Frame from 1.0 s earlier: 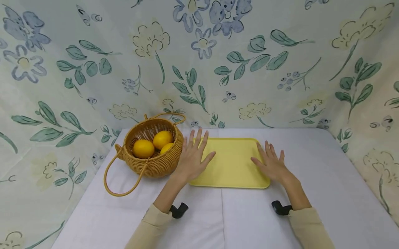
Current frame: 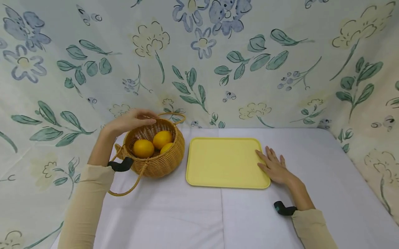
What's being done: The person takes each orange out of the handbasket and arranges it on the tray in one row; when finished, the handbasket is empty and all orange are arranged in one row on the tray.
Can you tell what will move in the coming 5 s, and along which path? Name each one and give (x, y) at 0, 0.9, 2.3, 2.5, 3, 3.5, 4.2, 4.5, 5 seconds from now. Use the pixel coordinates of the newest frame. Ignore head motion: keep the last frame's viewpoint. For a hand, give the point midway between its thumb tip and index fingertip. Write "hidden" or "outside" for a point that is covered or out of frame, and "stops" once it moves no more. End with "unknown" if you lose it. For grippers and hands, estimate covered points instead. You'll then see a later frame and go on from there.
orange: (163, 140) (163, 140) (162, 140) (162, 140) (162, 140) (161, 141) (160, 133) (158, 126) (167, 118)
left hand: (160, 120) (167, 136) (165, 138) (166, 138) (167, 137) (168, 136) (167, 130) (162, 123) (168, 113)

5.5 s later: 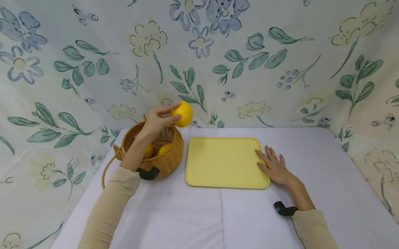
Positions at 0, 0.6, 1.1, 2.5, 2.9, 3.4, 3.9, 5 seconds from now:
orange: (181, 114) (200, 125) (202, 138) stops
left hand: (183, 110) (203, 122) (208, 135) (205, 136) (205, 136) (205, 136) (205, 136) (165, 112)

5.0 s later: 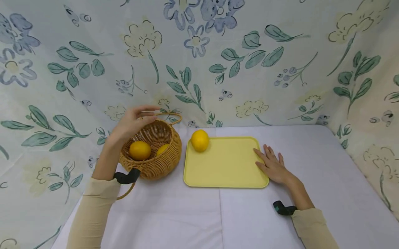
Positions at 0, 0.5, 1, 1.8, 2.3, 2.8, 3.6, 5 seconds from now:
orange: (163, 150) (163, 150) (163, 150) (163, 150) (162, 150) (162, 149) (161, 145) (157, 142)
left hand: (161, 113) (157, 125) (165, 139) (168, 146) (168, 147) (167, 145) (166, 139) (161, 136)

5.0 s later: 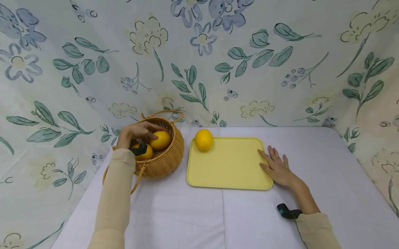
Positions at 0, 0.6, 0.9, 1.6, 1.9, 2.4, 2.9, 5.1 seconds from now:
orange: (160, 140) (161, 139) (160, 137) (159, 124) (164, 118) (181, 116) (206, 121) (224, 140)
left hand: (164, 134) (165, 132) (166, 131) (161, 118) (164, 111) (181, 108) (208, 114) (228, 132)

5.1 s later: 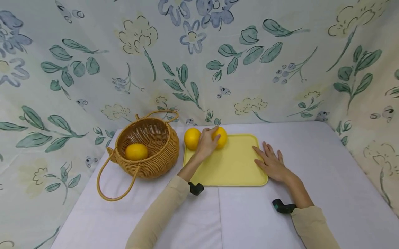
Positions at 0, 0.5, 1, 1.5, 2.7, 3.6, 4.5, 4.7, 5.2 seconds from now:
left hand: (222, 130) (224, 133) (223, 134) (219, 134) (221, 133) (221, 132) (221, 132) (220, 132) (212, 132)

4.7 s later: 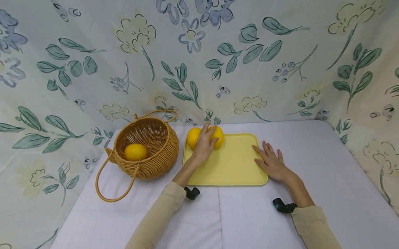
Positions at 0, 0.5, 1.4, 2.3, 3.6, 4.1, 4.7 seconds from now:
orange: (135, 152) (135, 152) (135, 152) (135, 152) (139, 153) (147, 144) (150, 143)
left hand: (220, 132) (211, 132) (156, 118) (147, 139) (148, 149) (156, 139) (157, 138)

